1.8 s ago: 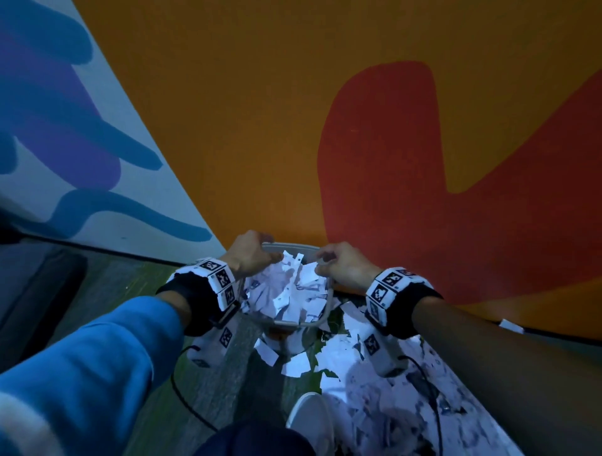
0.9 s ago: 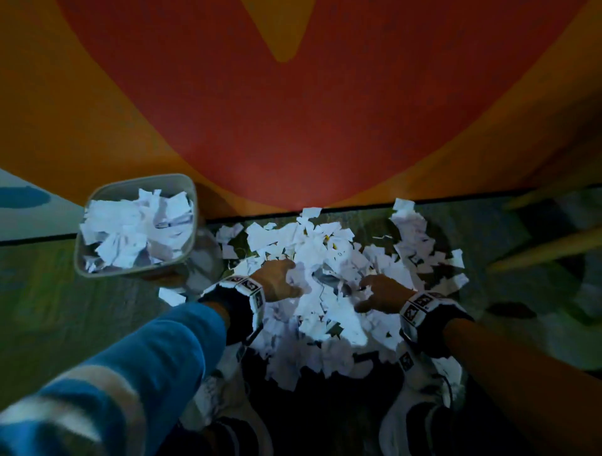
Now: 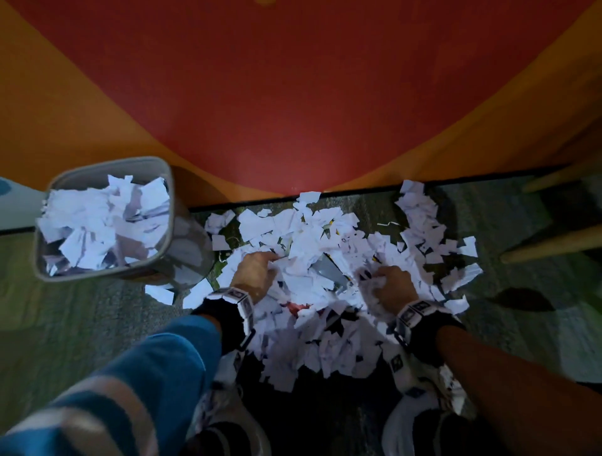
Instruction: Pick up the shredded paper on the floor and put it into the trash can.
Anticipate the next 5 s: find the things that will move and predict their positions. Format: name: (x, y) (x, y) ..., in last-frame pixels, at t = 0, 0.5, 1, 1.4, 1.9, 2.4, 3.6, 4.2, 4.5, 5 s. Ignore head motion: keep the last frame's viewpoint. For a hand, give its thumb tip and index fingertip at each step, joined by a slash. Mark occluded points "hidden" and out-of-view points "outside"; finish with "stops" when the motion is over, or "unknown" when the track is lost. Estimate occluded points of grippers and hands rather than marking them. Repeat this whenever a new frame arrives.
handful of white paper scraps: (278, 271) (171, 174) (38, 176) (60, 213) (91, 231) (136, 232) hidden hidden hidden hidden
handful of white paper scraps: (369, 280) (284, 187) (110, 177) (115, 207) (130, 231) (158, 231) hidden hidden hidden hidden
handful of white paper scraps: hidden hidden hidden hidden hidden hidden hidden (277, 232) (277, 232) (260, 228)
left hand: (273, 266)/(276, 256) (169, 156)/(160, 133) (42, 180)/(28, 156) (81, 239)/(81, 202) (93, 261)/(105, 221) (135, 241)/(146, 239) (254, 232)/(259, 225) (275, 283)/(265, 244) (256, 271)/(267, 246) (234, 267)/(243, 250)
right hand: (372, 283)/(373, 284) (281, 189)/(286, 164) (102, 183)/(105, 156) (101, 227)/(112, 180) (124, 254)/(130, 217) (163, 236)/(166, 234) (288, 226)/(294, 219) (300, 265)/(299, 229) (319, 239)/(312, 233) (269, 223)/(264, 214)

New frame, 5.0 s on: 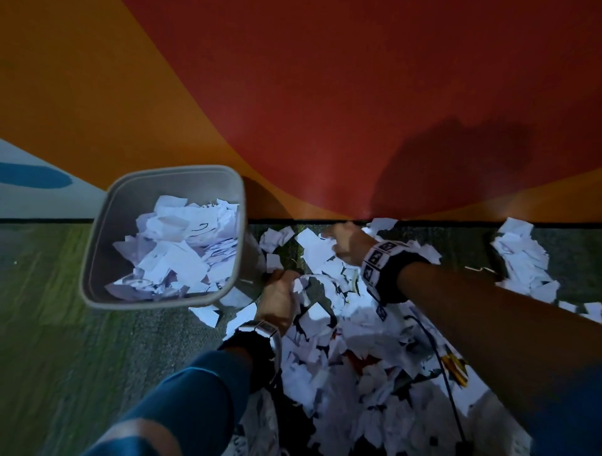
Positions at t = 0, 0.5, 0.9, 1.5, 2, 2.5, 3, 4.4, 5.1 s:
handful of white paper scraps: (322, 252) (312, 295) (324, 284) (274, 183) (159, 217) hidden hidden hidden hidden
small bunch of white paper scraps: hidden hidden hidden hidden hidden hidden hidden (487, 260) (470, 263)
handful of white paper scraps: hidden hidden hidden hidden hidden hidden outside (527, 254) (503, 266)
left hand: (289, 295)/(300, 276) (280, 315)/(295, 295) (286, 301)/(301, 295) (146, 191)/(166, 199) (119, 213)/(106, 183) (223, 218)/(231, 197) (466, 245)/(446, 227) (490, 269)/(489, 245) (477, 282)/(473, 265)
right hand: (335, 248)/(328, 235) (325, 320)/(312, 284) (333, 294)/(341, 289) (297, 219)/(313, 201) (135, 222)/(171, 187) (273, 221)/(272, 187) outside (523, 286)/(527, 253) (512, 273)/(513, 274)

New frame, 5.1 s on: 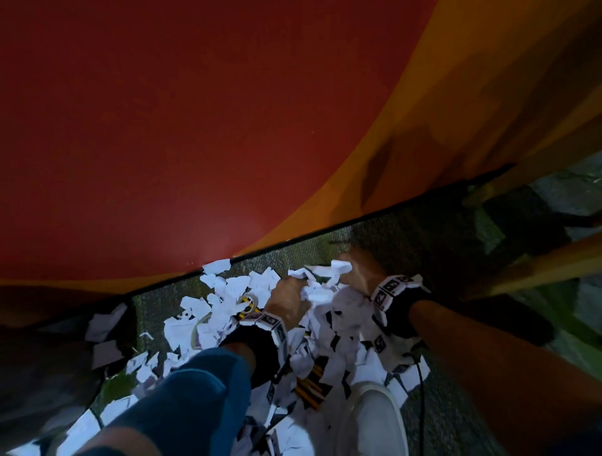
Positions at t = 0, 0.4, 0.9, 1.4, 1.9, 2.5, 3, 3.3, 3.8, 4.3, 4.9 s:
small bunch of white paper scraps: (301, 280) (248, 254) outside outside hidden hidden hidden hidden hidden hidden hidden
handful of white paper scraps: (331, 272) (315, 236) outside outside outside hidden hidden hidden hidden hidden hidden
small bunch of white paper scraps: hidden hidden hidden outside outside outside outside (30, 451) outside (65, 447) (124, 427)
handful of white paper scraps: hidden hidden hidden outside outside outside (57, 450) (84, 430) (76, 430) (131, 415) (134, 413)
left hand: (309, 298)/(307, 280) (248, 275)/(235, 258) outside outside outside outside outside outside/(14, 435) outside outside/(109, 397) outside/(132, 439)
right hand: (341, 276)/(340, 277) (322, 255)/(324, 249) outside outside outside outside outside/(82, 422) (84, 442)/(107, 398) (94, 416)/(90, 427) (145, 418)/(132, 394) (155, 428)/(122, 408)

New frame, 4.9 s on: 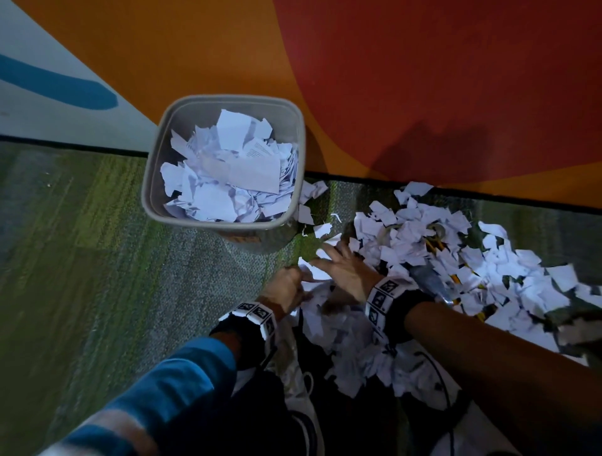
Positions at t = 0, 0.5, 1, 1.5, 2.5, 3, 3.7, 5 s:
small bunch of white paper scraps: (306, 275) (290, 291) (291, 270) (186, 123) hidden hidden hidden hidden
handful of white paper scraps: (320, 269) (311, 294) (351, 258) (276, 108) hidden hidden hidden hidden
clump of white paper scraps: hidden hidden hidden hidden (384, 319) (384, 319) (372, 347) (326, 318)
left hand: (309, 298)/(311, 286) (284, 300)/(293, 298) (294, 287)/(299, 279) (200, 142)/(195, 143) (355, 361)/(350, 320) (387, 365)/(373, 298) (344, 340)/(337, 326) (303, 329)/(307, 307)
right hand: (333, 288)/(310, 261) (328, 326)/(317, 305) (340, 276)/(348, 257) (252, 123)/(275, 116) (411, 367)/(409, 340) (388, 340)/(401, 287) (419, 367)/(423, 362) (357, 348)/(347, 344)

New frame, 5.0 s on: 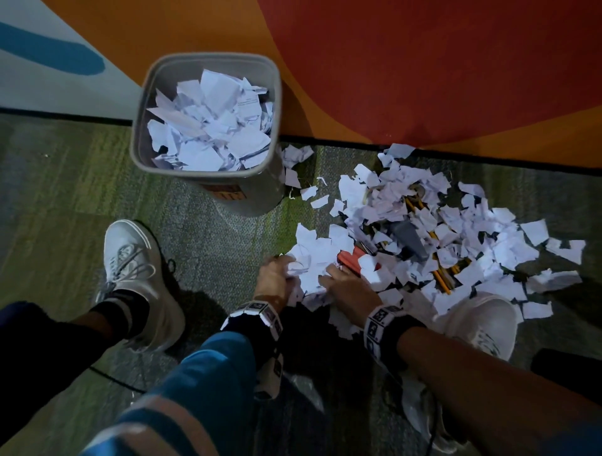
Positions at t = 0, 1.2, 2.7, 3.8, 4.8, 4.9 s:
clump of white paper scraps: (310, 271) (177, 96) hidden hidden hidden hidden
clump of white paper scraps: hidden hidden (388, 186) (354, 199) (345, 201) (331, 199)
left hand: (290, 283)/(295, 264) (170, 108)/(154, 61) (394, 194)/(376, 177) (333, 201)/(338, 194) (332, 211)/(343, 208) (320, 203)/(328, 201)
right hand: (340, 299)/(331, 295) (208, 126)/(198, 89) (439, 171)/(446, 170) (406, 187)/(401, 194) (366, 179)/(362, 178) (349, 175)/(338, 178)

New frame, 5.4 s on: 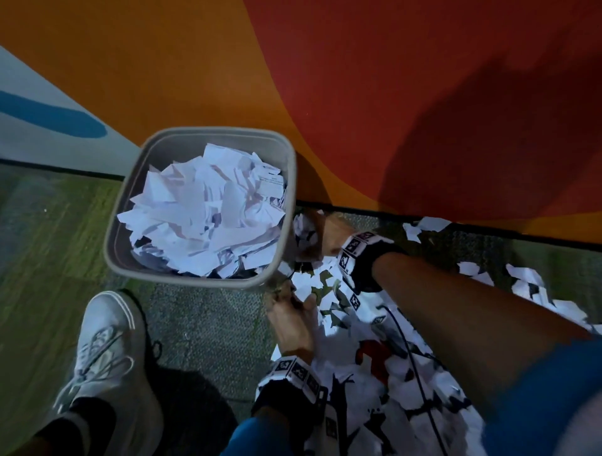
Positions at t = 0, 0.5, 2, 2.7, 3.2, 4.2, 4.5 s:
clump of white paper scraps: (309, 277) (322, 302) (225, 169) (220, 180) (220, 180) hidden hidden
clump of white paper scraps: hidden hidden hidden hidden hidden (563, 339) (545, 336)
left hand: (300, 296)/(293, 288) (299, 306)/(301, 304) (143, 170)/(151, 176) (287, 222)/(292, 211) (540, 372)/(493, 328) (545, 363)/(564, 313) (522, 328)/(536, 331)
right hand: (309, 250)/(309, 226) (334, 311)/(321, 292) (166, 197)/(182, 134) (364, 290)/(337, 220) outside (554, 371)/(581, 325) (552, 360)/(547, 341)

